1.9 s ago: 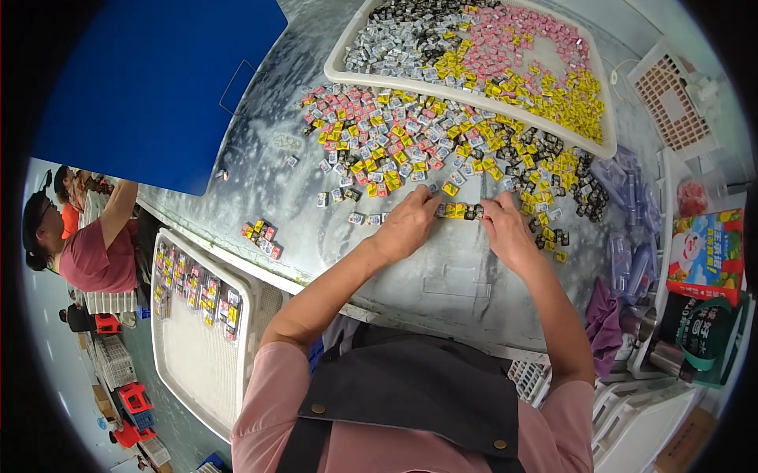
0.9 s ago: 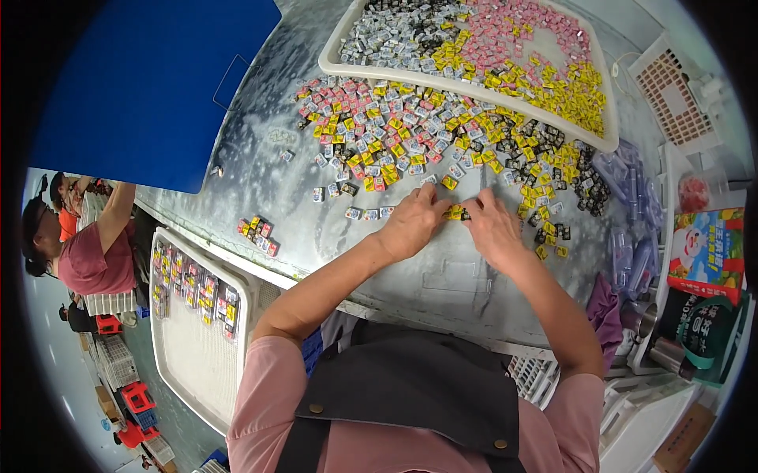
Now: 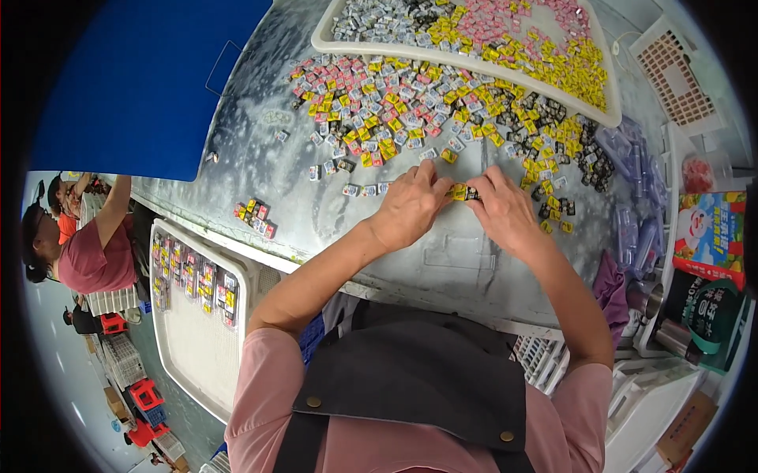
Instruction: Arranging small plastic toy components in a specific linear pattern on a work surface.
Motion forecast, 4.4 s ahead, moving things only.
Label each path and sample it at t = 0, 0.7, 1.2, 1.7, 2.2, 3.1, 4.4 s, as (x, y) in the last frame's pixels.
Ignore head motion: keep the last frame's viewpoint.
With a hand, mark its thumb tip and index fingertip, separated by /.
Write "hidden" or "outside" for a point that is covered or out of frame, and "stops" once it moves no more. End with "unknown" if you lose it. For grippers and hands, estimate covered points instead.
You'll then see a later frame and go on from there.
row of pink, grey, yellow and black toy blocks: (463, 193) (462, 257) (459, 257) (457, 257) (460, 257) (441, 268) (461, 256)
left hand: (445, 203)/(447, 186) (438, 272)/(448, 247) (428, 267)/(432, 253) (426, 254)/(427, 246) (428, 253)/(425, 249) (431, 263)/(434, 250) (458, 231)/(468, 209)
right hand: (473, 203)/(473, 186) (476, 274)/(479, 253) (494, 278)/(489, 265) (491, 277)/(486, 264) (492, 277)/(489, 262) (450, 269)/(449, 255) (515, 218)/(520, 207)

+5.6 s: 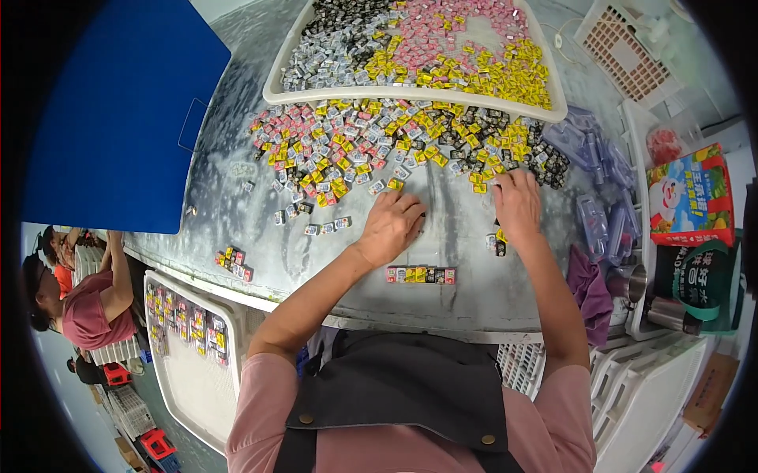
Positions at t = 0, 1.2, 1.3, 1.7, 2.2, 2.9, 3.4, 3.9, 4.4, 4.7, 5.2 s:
clear plastic blister tray: (420, 271) (420, 271) (420, 271) (420, 271) (420, 271) (420, 271) (420, 271) (420, 271) (420, 271) (420, 271) (434, 279)
short row of black, grey and yellow toy blocks: hidden (412, 228) (411, 229) (410, 231) (417, 240) (424, 250) (426, 269) (428, 272) (428, 268) (428, 268) (435, 267)
left hand: (418, 221)/(425, 210) (399, 237)/(399, 210) (399, 238)/(399, 211) (397, 241)/(400, 218) (405, 249)/(407, 233) (410, 262)/(414, 247) (414, 279)/(418, 263) (413, 281)/(420, 269) (423, 301)/(427, 268) (379, 284)/(369, 260) (398, 276)/(394, 273)
right hand: (496, 189)/(498, 183) (427, 239)/(420, 217) (424, 239)/(417, 217) (420, 239)/(411, 221) (424, 247)/(426, 232) (429, 260)/(435, 242) (431, 276)/(439, 261) (438, 283)/(435, 269) (435, 319)/(440, 272) (467, 274)/(469, 254) (474, 278)/(475, 277)

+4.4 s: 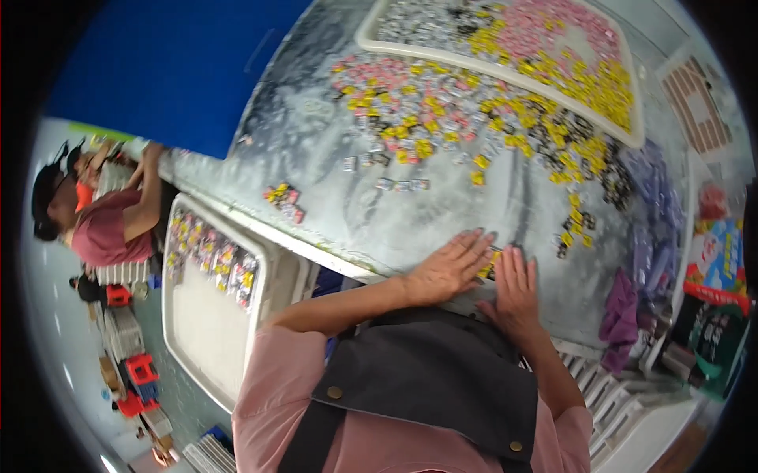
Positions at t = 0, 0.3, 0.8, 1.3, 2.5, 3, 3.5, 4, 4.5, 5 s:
row of pink, grey, yellow and black toy blocks: (487, 270) (487, 270) (489, 268) (351, 229) (289, 189) (288, 181) (282, 181) stops
clear plastic blister tray: (483, 258) (483, 258) (492, 263) (357, 223) (290, 185) (287, 178) (281, 177) stops
short row of black, grey and yellow toy blocks: (493, 253) (493, 253) (496, 251) (358, 212) (290, 175) (282, 170) (278, 169) stops
left hand: (475, 282)/(491, 250) (440, 254)/(437, 228) (458, 252)/(453, 247) (323, 206)/(323, 206) (268, 186)/(268, 191) (269, 194)/(272, 201) (261, 194)/(265, 201) (318, 187)/(322, 184) (424, 224)/(423, 220) (420, 230)/(420, 228)
right hand: (479, 303)/(500, 257) (525, 266)/(532, 248) (527, 273)/(527, 272) (394, 236)/(396, 240) (321, 177)/(328, 183) (313, 155)/(324, 155) (310, 168)/(318, 158) (610, 254)/(614, 256) (615, 307)/(620, 312) (626, 267)/(631, 262)

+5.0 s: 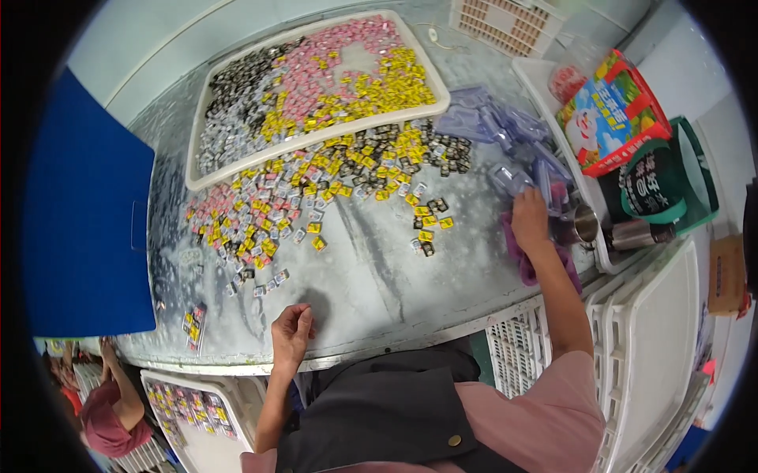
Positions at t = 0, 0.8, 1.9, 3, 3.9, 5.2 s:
clear plastic blister tray: (513, 181) (514, 176) (354, 293) stops
left hand: (307, 310)/(310, 308) (314, 312)/(317, 313) (284, 281)/(267, 270) (323, 245)/(314, 221) (332, 246)/(327, 235) (326, 249)/(314, 234)
right hand: (517, 207)/(518, 200) (523, 195)/(525, 191) (329, 254)/(317, 234) (358, 215)/(344, 203) (353, 230)/(354, 219) (332, 222)/(325, 215)

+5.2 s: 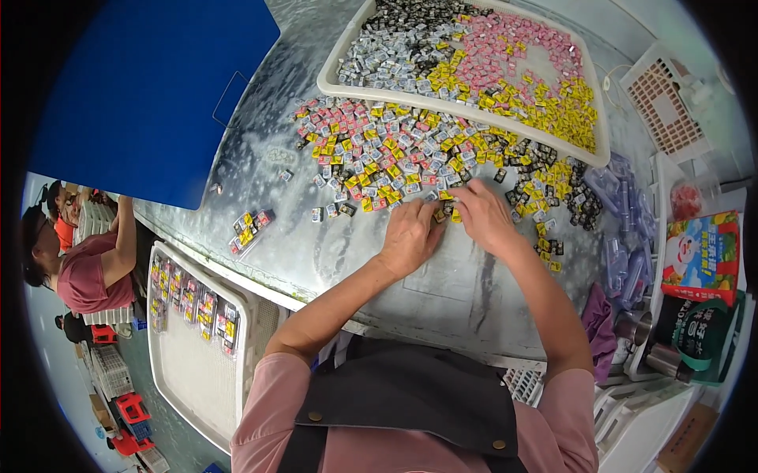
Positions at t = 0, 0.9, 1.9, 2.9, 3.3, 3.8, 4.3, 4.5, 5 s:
left hand: (439, 227)/(437, 207) (417, 218)/(420, 202) (440, 218)/(442, 198) (413, 209)/(415, 200) (425, 196)/(421, 191) (421, 214)/(419, 204) (427, 227)/(425, 207) (427, 224)/(428, 205) (422, 230)/(420, 201)
right hand: (459, 206)/(455, 195) (485, 225)/(486, 203) (460, 203)/(452, 189) (465, 172)/(465, 167) (441, 170)/(444, 165) (430, 187)/(433, 179) (475, 217)/(479, 208) (474, 226)/(477, 218) (458, 185)/(463, 175)

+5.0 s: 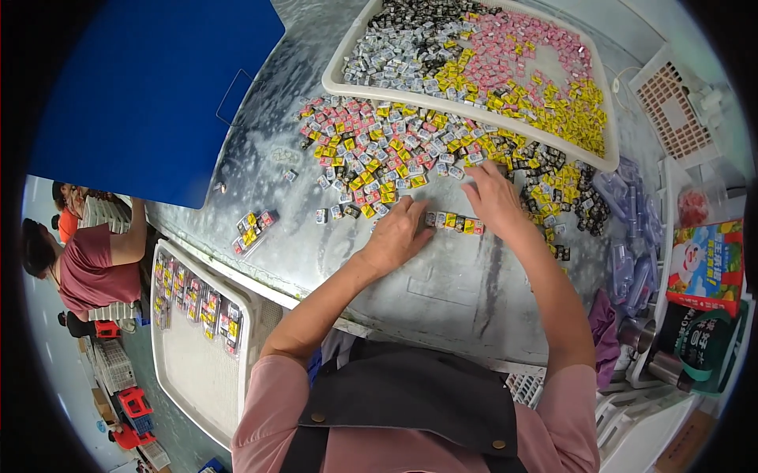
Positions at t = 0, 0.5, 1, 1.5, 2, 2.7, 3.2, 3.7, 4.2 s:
left hand: (428, 232)/(426, 203) (372, 219)/(372, 210) (415, 194)/(417, 184) (411, 186)/(409, 176) (427, 193)/(425, 184) (419, 225)/(424, 206) (412, 224)/(414, 205) (422, 224)/(426, 207) (429, 228)/(438, 208)
right hand: (465, 187)/(470, 176) (465, 183)/(467, 174) (485, 200)/(486, 193) (498, 198)/(499, 194) (490, 220)/(493, 211) (479, 235)/(479, 217) (478, 235)/(478, 217) (476, 233)/(474, 218) (470, 233)/(467, 214)

